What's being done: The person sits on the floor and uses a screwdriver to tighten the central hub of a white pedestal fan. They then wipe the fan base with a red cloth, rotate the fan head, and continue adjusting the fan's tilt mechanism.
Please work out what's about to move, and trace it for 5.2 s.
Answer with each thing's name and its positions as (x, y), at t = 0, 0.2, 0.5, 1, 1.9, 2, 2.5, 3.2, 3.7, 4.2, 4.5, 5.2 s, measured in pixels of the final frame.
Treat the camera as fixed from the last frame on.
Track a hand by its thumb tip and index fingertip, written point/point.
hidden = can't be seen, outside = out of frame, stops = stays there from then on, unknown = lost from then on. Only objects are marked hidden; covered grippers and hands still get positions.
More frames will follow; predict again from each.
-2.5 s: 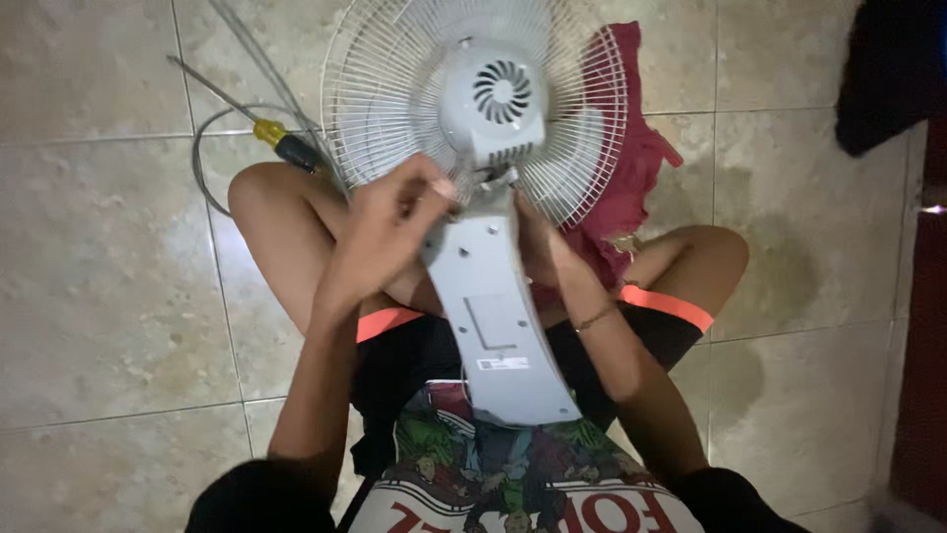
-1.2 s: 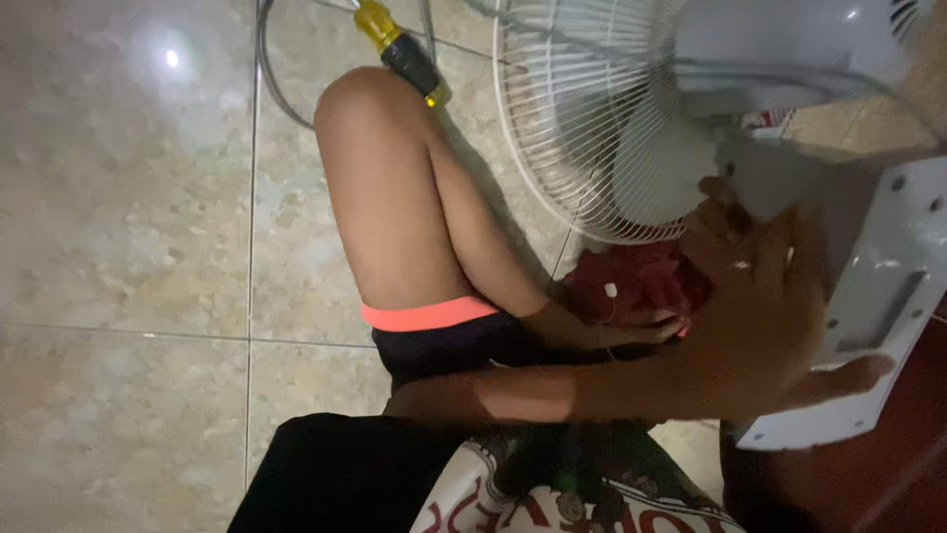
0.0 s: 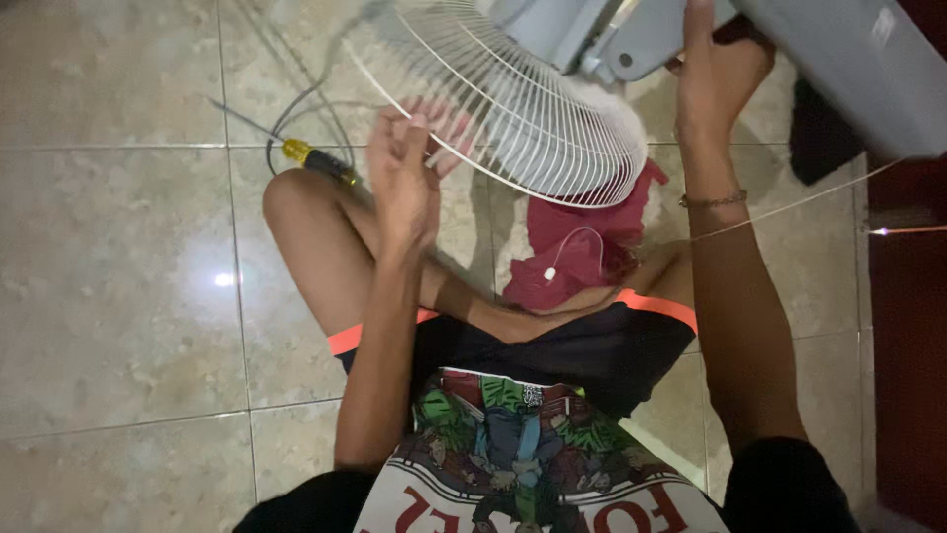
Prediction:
white electric fan: (584, 67) (569, 60) (564, 93) (538, 196) (545, 197) (533, 194) (478, 177) (570, 185) (562, 183) (564, 179) (567, 178) (518, 171)
red-handled screwdriver: hidden hidden hidden hidden hidden hidden (603, 112) (739, 320) (606, 251) (600, 244) stops
left hand: (420, 124)/(422, 111) (419, 97)/(414, 78) (428, 169)/(431, 156) (590, 452)/(605, 430) (614, 121)/(598, 107) (613, 107)/(595, 104) (667, 227)/(724, 107) (645, 157)/(676, 52) (635, 143)/(660, 36) (645, 158)/(685, 47) (649, 157)/(690, 41) (550, 133)/(551, 118)
right hand: (698, 2)/(713, 15) outside/(714, 3) outside/(710, 0) (680, 43)/(680, 11) (631, 159)/(619, 137) (621, 165)/(617, 149) (633, 164)/(636, 157) (758, 321)/(743, 312) (615, 265)/(608, 264) (608, 253)/(599, 256) (603, 251)/(592, 254) (609, 239)/(589, 247)

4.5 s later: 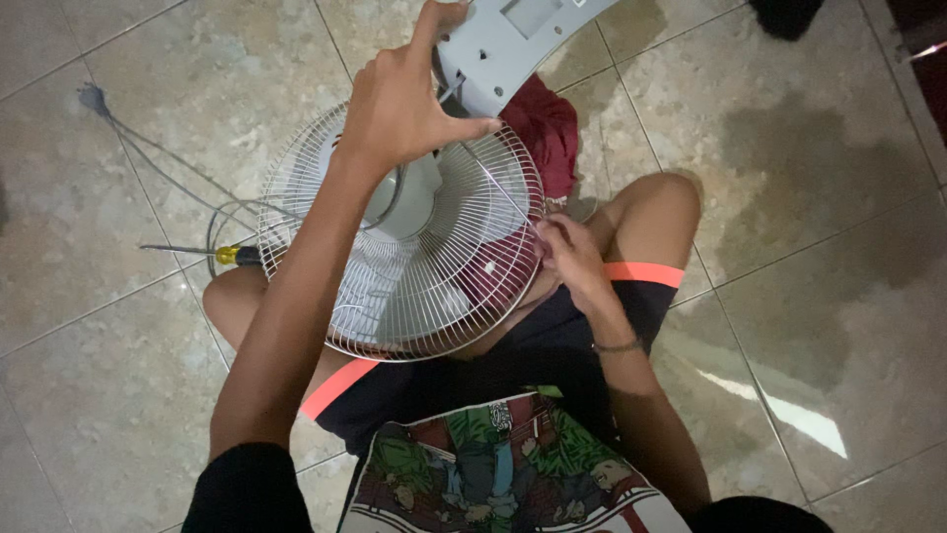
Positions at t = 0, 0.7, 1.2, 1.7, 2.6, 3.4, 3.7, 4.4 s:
red-handled screwdriver: (533, 222) (534, 214) (517, 208) (517, 216) (522, 215) (521, 193) (523, 187) (515, 211)
left hand: (496, 129)/(460, 1) (425, 139)/(433, 119) (445, 159)/(445, 114) (456, 166)/(451, 125) (456, 163)/(445, 126) (457, 145)/(453, 113) (453, 145)/(452, 114) (456, 156)/(452, 122)
right hand: (539, 225)/(531, 232) (548, 208)/(530, 225) (523, 222)/(517, 235) (520, 220)/(521, 227) (521, 226)/(526, 226) (527, 214)/(535, 203) (523, 203)/(546, 212) (522, 230)/(531, 240)

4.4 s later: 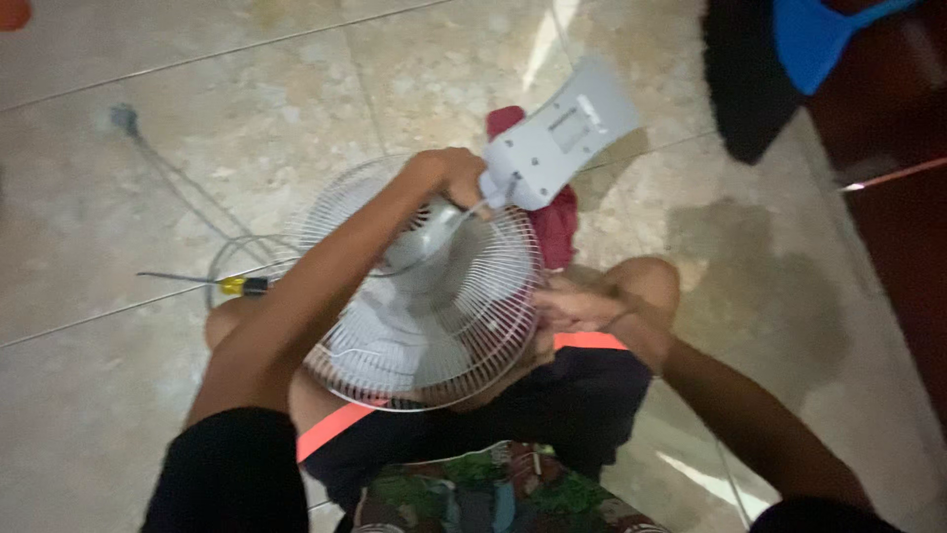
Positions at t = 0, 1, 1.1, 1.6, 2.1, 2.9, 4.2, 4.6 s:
white electric fan: (436, 244) (449, 246) (449, 246) (449, 246) (464, 249) (458, 258) (457, 256) (447, 253)
red-handled screwdriver: (525, 278) (554, 287) (557, 287) (553, 284) (550, 280) (531, 283) (552, 278) (560, 266)
left hand: (484, 224)/(479, 195) (565, 279)/(567, 267) (555, 277)/(553, 268) (569, 299)/(568, 274) (528, 144)/(495, 160) (516, 161)/(499, 176) (520, 149)/(513, 157) (523, 137)/(520, 162)
right hand: (530, 296)/(538, 306) (553, 296)/(563, 292) (551, 291)/(565, 285) (555, 298)/(568, 290) (552, 286)/(577, 281) (541, 290)/(552, 320) (552, 284)/(566, 289) (558, 281)/(576, 286)

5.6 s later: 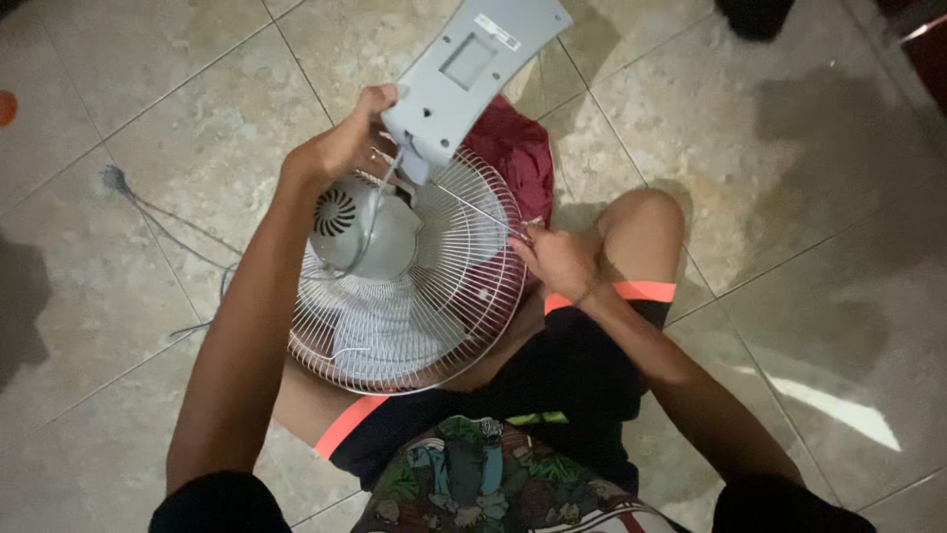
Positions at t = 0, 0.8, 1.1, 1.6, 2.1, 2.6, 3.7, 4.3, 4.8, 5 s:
left hand: (387, 92)/(395, 123) (408, 172)/(409, 166) (407, 179)/(417, 163) (438, 89)/(445, 114) (457, 116)/(460, 110) (426, 94)/(438, 117) (419, 91)/(440, 113) (425, 99)/(442, 104) (421, 99)/(447, 104) (416, 101)/(445, 98)
right hand: (511, 243)/(528, 244) (522, 246)/(531, 238) (524, 254)/(529, 242) (530, 245)/(536, 233) (532, 243)/(533, 237) (531, 245)/(531, 238) (532, 245)/(544, 233) (530, 249)/(536, 232) (530, 249)/(543, 243) (527, 256)/(532, 250)

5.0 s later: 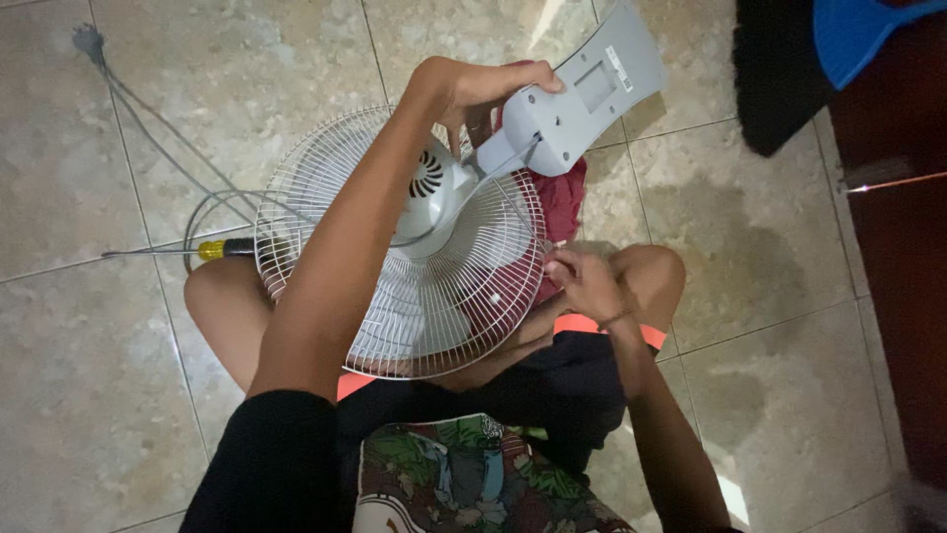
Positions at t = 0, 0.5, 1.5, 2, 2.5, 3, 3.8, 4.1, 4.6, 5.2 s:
white electric fan: (441, 206) (441, 206) (443, 199) (444, 208) (450, 215) (440, 213) (467, 209) stops
red-handled screwdriver: (546, 249) (550, 241) (553, 245) (552, 255) (561, 266) (551, 258) (527, 257) (534, 259) (522, 258) (519, 245)
left hand: (555, 92)/(539, 97) (556, 94)/(538, 99) (565, 82)/(540, 106) (535, 105)/(534, 141) (490, 159)/(507, 155) (543, 134)/(524, 132) (564, 101)/(542, 94) (542, 94)/(519, 90) (547, 96)/(523, 92) (551, 97)/(527, 92)
right hand: (547, 267)/(549, 263) (550, 255)/(569, 252) (560, 272)/(556, 254) (558, 283)/(558, 264) (566, 293)/(581, 282) (559, 291)/(569, 276) (539, 273)/(529, 275) (541, 274)/(546, 263) (526, 264)/(516, 271) (523, 257)/(517, 258)

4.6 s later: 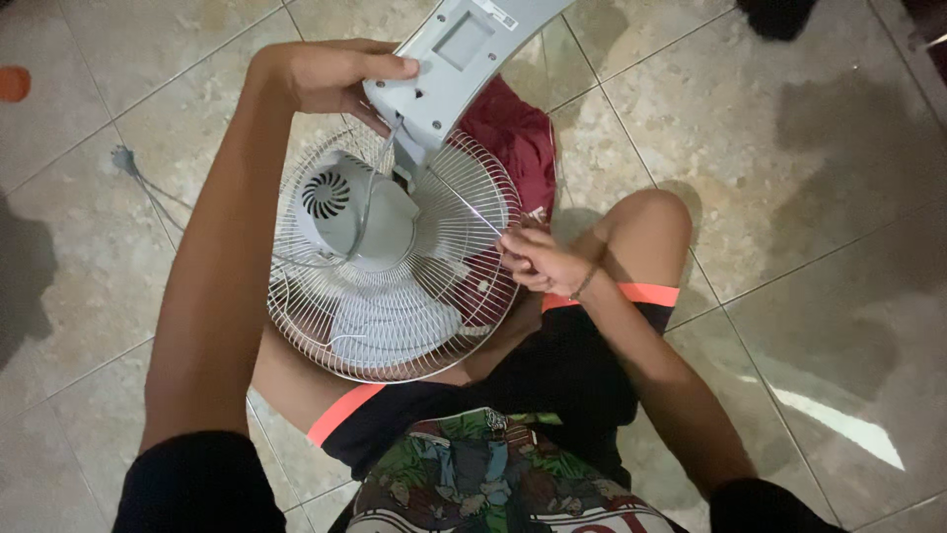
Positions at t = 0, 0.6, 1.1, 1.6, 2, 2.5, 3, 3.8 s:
red-handled screwdriver: (497, 232) (496, 219) (502, 206) (502, 226) (507, 225) stops
right hand: (502, 237)/(497, 247) (502, 230)/(499, 232) (512, 220)/(512, 210) (506, 235)/(515, 211) (525, 230)/(530, 227) (538, 234)/(535, 229) (532, 235)/(523, 242) (522, 227)/(523, 226)

